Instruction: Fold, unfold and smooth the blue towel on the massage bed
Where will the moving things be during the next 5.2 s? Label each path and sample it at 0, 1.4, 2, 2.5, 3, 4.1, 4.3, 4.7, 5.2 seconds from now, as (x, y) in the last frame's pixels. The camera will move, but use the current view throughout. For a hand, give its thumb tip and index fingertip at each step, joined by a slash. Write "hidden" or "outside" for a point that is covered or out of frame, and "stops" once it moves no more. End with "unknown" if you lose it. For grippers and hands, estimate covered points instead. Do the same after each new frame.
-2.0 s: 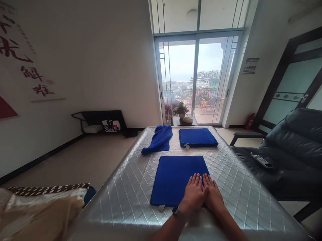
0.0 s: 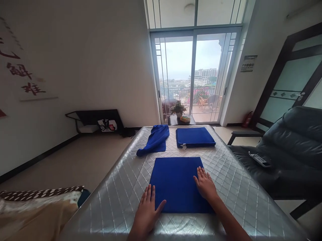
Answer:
blue towel with white tag: (180, 183) (180, 183) (180, 183) (180, 183) (180, 183) (180, 183) (180, 181) (178, 178) (167, 171)
left hand: (164, 200)/(153, 186) (165, 177)/(156, 170) (173, 163)/(169, 158) (166, 164)/(159, 159) (164, 163)/(159, 159) (156, 159)/(157, 159) (156, 160)/(157, 161) (157, 157)/(158, 157) (148, 149)/(149, 148)
right hand: (195, 177)/(197, 169) (193, 165)/(196, 158) (193, 165)/(195, 158) (193, 164)/(196, 158) (193, 165)/(196, 158) (200, 157)/(201, 157) (199, 158)/(200, 158) (198, 155)/(200, 157) (218, 149)/(221, 149)

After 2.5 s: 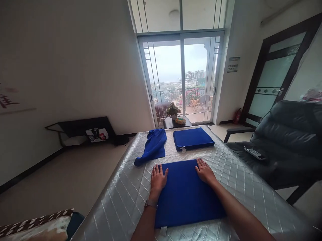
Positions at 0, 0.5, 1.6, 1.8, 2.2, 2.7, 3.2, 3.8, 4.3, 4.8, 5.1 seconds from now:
blue towel with white tag: (184, 191) (184, 191) (184, 191) (186, 189) (184, 186) (180, 182) (192, 227) (185, 192) (186, 187) stops
left hand: (168, 170)/(160, 165) (165, 169)/(159, 165) (157, 165)/(158, 166) (157, 167)/(157, 168) (158, 163)/(159, 164) (150, 158)/(150, 156) (128, 170)/(126, 164) (162, 163)/(159, 164) (166, 161)/(169, 159) (177, 166)/(171, 161) (168, 167)/(161, 161)
right hand: (196, 167)/(197, 160) (196, 167)/(197, 159) (201, 158)/(203, 158) (200, 159)/(202, 159) (200, 156)/(202, 158) (223, 149)/(225, 149) (267, 151)/(265, 151) (203, 157)/(201, 158) (200, 160)/(197, 156) (196, 164)/(197, 157) (197, 164)/(198, 158)

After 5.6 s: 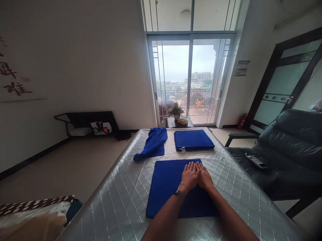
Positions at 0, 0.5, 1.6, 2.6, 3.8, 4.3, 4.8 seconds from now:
left hand: (198, 172)/(195, 164) (165, 177)/(157, 170) (162, 207)/(157, 192) (170, 208)/(163, 193) (167, 208)/(163, 194) (192, 194)/(187, 181) (161, 207)/(154, 192)
right hand: (196, 172)/(195, 164) (195, 170)/(196, 163) (200, 189)/(200, 179) (202, 206)/(203, 192) (200, 196)/(201, 184) stops

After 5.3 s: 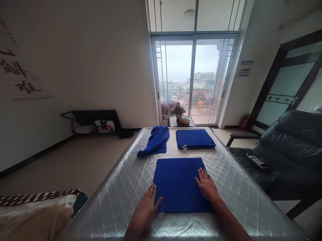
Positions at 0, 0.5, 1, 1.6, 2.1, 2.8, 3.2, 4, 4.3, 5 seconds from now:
left hand: (162, 197)/(156, 185) (204, 182)/(202, 172) (162, 185)/(157, 174) (165, 182)/(160, 172) (197, 176)/(193, 167) (166, 177)/(161, 169) (166, 172)/(159, 165) (167, 165)/(161, 160) (168, 166)/(161, 160) (198, 167)/(197, 162)
right hand: (196, 177)/(198, 169) (200, 181)/(198, 171) (197, 179)/(199, 170) (196, 172)/(198, 164) (197, 172)/(198, 164) (194, 164)/(196, 158) (194, 165)/(196, 158) (194, 164)/(196, 158) (195, 165)/(196, 158) (196, 168)/(197, 161)

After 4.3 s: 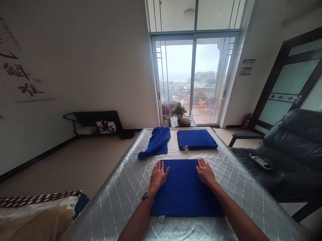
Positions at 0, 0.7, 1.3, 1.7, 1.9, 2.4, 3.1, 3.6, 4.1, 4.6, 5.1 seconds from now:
left hand: (169, 167)/(163, 161) (200, 168)/(199, 163) (170, 170)/(163, 163) (184, 164)/(177, 159) (202, 165)/(199, 160) (171, 165)/(166, 159) (184, 162)/(176, 157) (185, 173)/(180, 165) (169, 177)/(163, 169) (208, 189)/(203, 177) (168, 202)/(164, 187)
right hand: (197, 167)/(198, 160) (198, 169)/(199, 162) (196, 165)/(197, 158) (197, 164)/(199, 158) (199, 166)/(198, 159) (197, 164)/(199, 158) (197, 168)/(199, 161) (197, 168)/(199, 161) (201, 177)/(200, 168) (204, 189)/(202, 179) (202, 189)/(203, 178)

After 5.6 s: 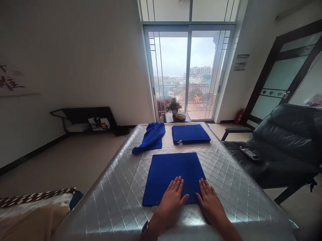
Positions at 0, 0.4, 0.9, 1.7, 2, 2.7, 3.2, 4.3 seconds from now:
left hand: (187, 195)/(184, 180) (178, 196)/(175, 182) (162, 200)/(154, 185) (191, 183)/(189, 171) (162, 188)/(157, 176) (167, 184)/(160, 174) (180, 172)/(176, 163) (188, 161)/(184, 155)
right hand: (196, 194)/(199, 182) (196, 194)/(198, 182) (197, 193)/(197, 181) (194, 181)/(196, 172) (193, 182)/(196, 171) (190, 169)/(193, 161) (191, 169)/(193, 161) (190, 159)/(192, 153)

